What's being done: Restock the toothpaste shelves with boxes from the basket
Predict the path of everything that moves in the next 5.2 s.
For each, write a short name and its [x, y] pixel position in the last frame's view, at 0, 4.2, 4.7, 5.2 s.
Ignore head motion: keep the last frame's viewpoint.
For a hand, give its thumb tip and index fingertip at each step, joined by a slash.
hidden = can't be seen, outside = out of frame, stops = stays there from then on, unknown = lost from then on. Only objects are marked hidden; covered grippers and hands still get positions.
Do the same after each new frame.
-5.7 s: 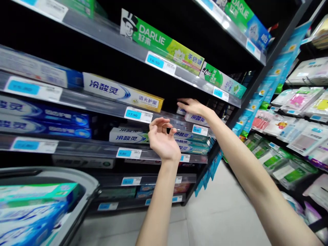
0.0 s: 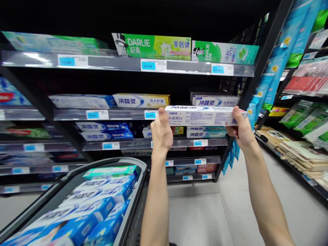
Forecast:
white and pink toothpaste box: [204, 116] [209, 113] [212, 112] [216, 111]
right hand: [238, 106]/[228, 119] [262, 101]/[237, 107] [265, 101]/[240, 106] [260, 100]/[235, 106]

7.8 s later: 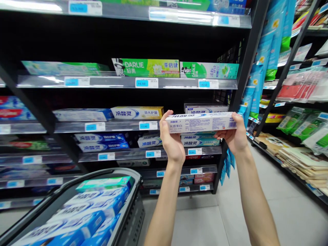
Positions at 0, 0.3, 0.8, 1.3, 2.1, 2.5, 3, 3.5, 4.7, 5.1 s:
white and pink toothpaste box: [202, 122] [201, 123] [201, 124] [204, 126] [206, 124] [204, 124] [204, 125] [219, 125] [202, 108] [205, 105]
left hand: [161, 120]/[171, 112] [161, 120]/[169, 112] [159, 120]/[168, 111] [163, 119]/[173, 109] [165, 121]/[167, 105] [165, 121]/[166, 106] [173, 122]/[165, 107] [195, 134]/[193, 121] [187, 113]/[185, 107] [190, 109]/[189, 105]
right hand: [231, 113]/[218, 116] [230, 113]/[217, 116] [227, 118]/[215, 122] [230, 123]/[219, 127] [229, 129]/[231, 113] [227, 130]/[228, 115] [223, 137]/[227, 115] [236, 127]/[240, 120] [236, 121]/[237, 118] [239, 121]/[238, 118]

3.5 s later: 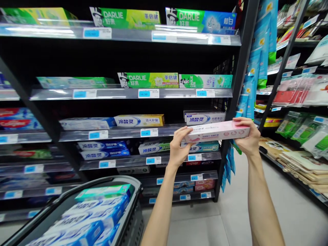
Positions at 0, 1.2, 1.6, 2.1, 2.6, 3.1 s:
white and pink toothpaste box: [216, 131] [205, 115] [207, 112] hidden hidden hidden
left hand: [194, 140]/[191, 128] [186, 120]/[184, 114] [189, 116]/[188, 112] [190, 119]/[190, 115] [189, 120]/[189, 113] [194, 119]/[192, 113]

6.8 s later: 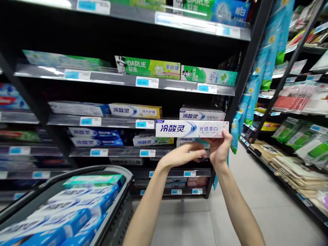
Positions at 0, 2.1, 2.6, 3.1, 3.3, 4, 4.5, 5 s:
white and pink toothpaste box: [192, 129] [176, 122] [176, 122] [180, 123] [185, 126] [189, 126] stops
left hand: [208, 152]/[209, 154] [163, 116]/[172, 112] [163, 117]/[172, 113] [166, 117]/[175, 112] [171, 118]/[181, 113] [153, 116]/[168, 111] [153, 116]/[168, 111] [166, 118]/[170, 112]

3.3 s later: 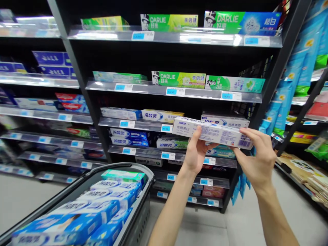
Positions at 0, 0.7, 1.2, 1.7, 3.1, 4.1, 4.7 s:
white and pink toothpaste box: [212, 133] [217, 133] [216, 132] [216, 132] [216, 132] [211, 133] [220, 133]
left hand: [201, 125]/[208, 120] [186, 122]/[197, 118] [186, 123]/[196, 118] [197, 125]/[198, 119] [217, 141]/[204, 120] [213, 139]/[200, 121] [204, 130]/[201, 122]
right hand: [234, 143]/[241, 126] [242, 142]/[247, 128] [239, 142]/[253, 125] [239, 142]/[251, 126] [237, 141]/[246, 126] [234, 142]/[248, 127] [237, 147]/[253, 132]

